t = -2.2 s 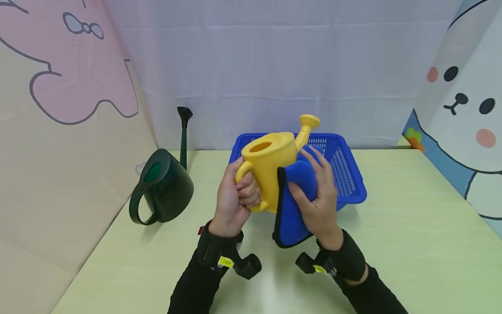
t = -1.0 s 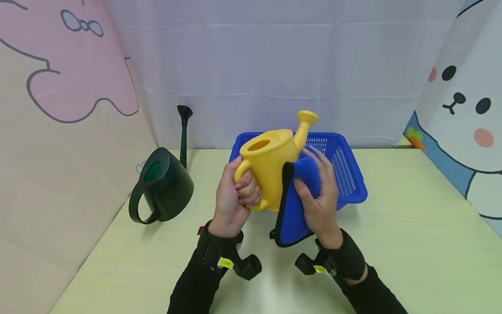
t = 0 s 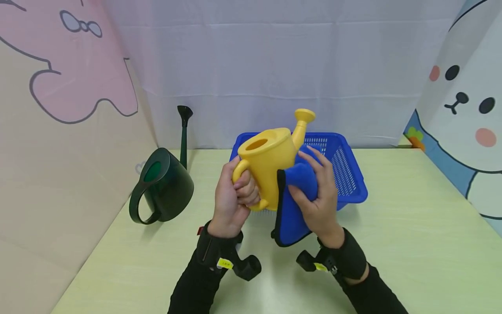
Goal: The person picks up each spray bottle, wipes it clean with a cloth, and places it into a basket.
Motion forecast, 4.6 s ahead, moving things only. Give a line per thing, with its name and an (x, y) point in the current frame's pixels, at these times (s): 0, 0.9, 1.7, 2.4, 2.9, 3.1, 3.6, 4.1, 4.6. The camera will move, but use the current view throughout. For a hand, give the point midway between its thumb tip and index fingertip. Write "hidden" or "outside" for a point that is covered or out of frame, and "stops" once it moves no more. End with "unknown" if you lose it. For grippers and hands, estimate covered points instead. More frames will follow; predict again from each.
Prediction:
left hand: (237, 172) (231, 168) (232, 172) (235, 172) (236, 175) (238, 175) (241, 175) (246, 177) (251, 177)
right hand: (294, 169) (271, 190) (301, 165) (277, 184) (297, 169) (295, 172) (277, 187) (300, 166) (284, 180)

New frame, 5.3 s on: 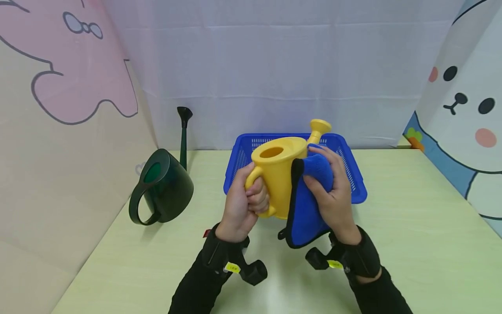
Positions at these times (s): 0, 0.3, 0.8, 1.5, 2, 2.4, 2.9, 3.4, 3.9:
small yellow watering can: (279, 174) (277, 165) (281, 162) (282, 162) (283, 163) (286, 180) (287, 165) (286, 180) (288, 182)
left hand: (250, 179) (253, 178) (255, 179) (257, 181) (259, 181) (259, 185) (265, 183) (264, 187) (263, 188)
right hand: (309, 162) (299, 168) (290, 178) (300, 169) (297, 176) (318, 161) (293, 181) (315, 166) (319, 161)

